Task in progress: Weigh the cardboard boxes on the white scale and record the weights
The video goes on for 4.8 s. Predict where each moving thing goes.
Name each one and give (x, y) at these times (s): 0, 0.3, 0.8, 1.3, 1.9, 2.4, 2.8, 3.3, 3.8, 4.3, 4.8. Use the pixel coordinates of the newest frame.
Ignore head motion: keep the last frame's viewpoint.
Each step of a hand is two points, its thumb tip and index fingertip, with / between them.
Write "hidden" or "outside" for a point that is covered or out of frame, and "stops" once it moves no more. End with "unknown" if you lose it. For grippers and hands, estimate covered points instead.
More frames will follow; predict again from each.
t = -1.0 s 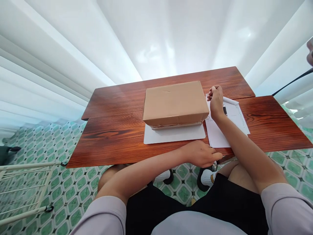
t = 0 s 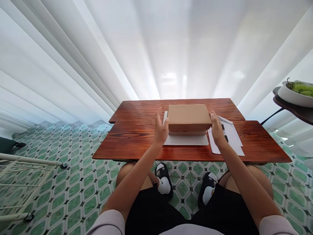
brown cardboard box: (189, 119) (188, 119) (189, 119) (185, 116) (148, 117) (136, 125) stops
black pen: (224, 133) (224, 133) (224, 133) (224, 133) (224, 133) (224, 133) (224, 133) (224, 133) (224, 133) (224, 132) (223, 123)
left hand: (167, 117)/(162, 108) (173, 119)/(169, 113) (171, 120)/(169, 113) (165, 120)/(163, 112) (125, 125)/(123, 117) (112, 134)/(112, 126) (116, 135)/(114, 128) (111, 130)/(97, 122) (194, 132)/(204, 120) (232, 162)/(242, 163) (229, 162)/(236, 160)
right hand: (212, 115)/(210, 110) (205, 116)/(205, 113) (205, 118)/(202, 116) (201, 115)/(198, 113) (162, 113)/(161, 110) (147, 120)/(148, 116) (148, 122)/(148, 118) (155, 117)/(161, 110) (207, 111)/(211, 113) (221, 130)/(225, 129) (230, 122)/(227, 120)

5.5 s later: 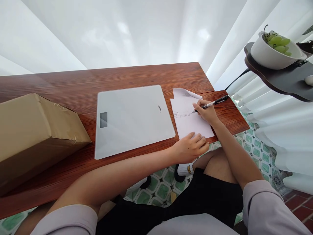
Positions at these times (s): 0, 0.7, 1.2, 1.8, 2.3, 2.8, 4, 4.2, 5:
black pen: (211, 104) (208, 105) (209, 103) (207, 104) (207, 103) (199, 111) hidden hidden (187, 115)
left hand: (200, 152)/(207, 144) (200, 151)/(207, 144) (200, 151)/(207, 144) (199, 150)/(207, 144) (199, 150)/(207, 144) (201, 150)/(207, 144) (117, 174)/(124, 164) (26, 202)/(20, 187) outside
right hand: (193, 104)/(198, 111) (193, 106)/(195, 112) (194, 106)/(195, 112) (193, 107)/(197, 113) (194, 107)/(197, 113) (191, 103)/(191, 102) (172, 106)/(166, 97) (152, 111)/(145, 97) unknown

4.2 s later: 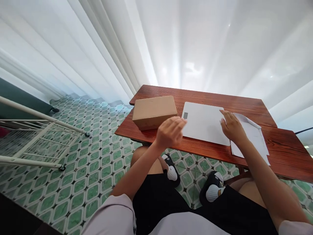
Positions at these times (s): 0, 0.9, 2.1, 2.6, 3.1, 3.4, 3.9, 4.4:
brown cardboard box: (155, 112) (159, 112) (154, 112) (168, 102) (201, 104) (209, 110) (209, 114) (210, 114)
left hand: (179, 129)/(188, 122) (133, 115)/(132, 109) (134, 115)/(136, 109) (147, 105)/(149, 97) (183, 103)/(183, 96) (193, 108)/(192, 101) (193, 111)/(192, 104) (192, 109)/(189, 103)

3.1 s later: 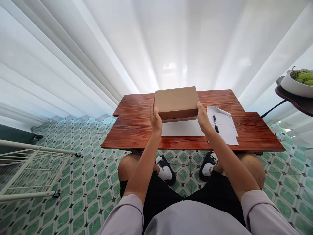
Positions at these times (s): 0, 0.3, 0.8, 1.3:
brown cardboard box: (177, 104) (186, 108) (186, 111) (186, 111)
left hand: (155, 107)/(156, 101) (166, 110)/(166, 104) (167, 112)/(167, 106) (165, 111)/(164, 106)
right hand: (199, 102)/(195, 100) (207, 108)/(200, 106) (206, 109)/(199, 110) (207, 109)/(201, 109)

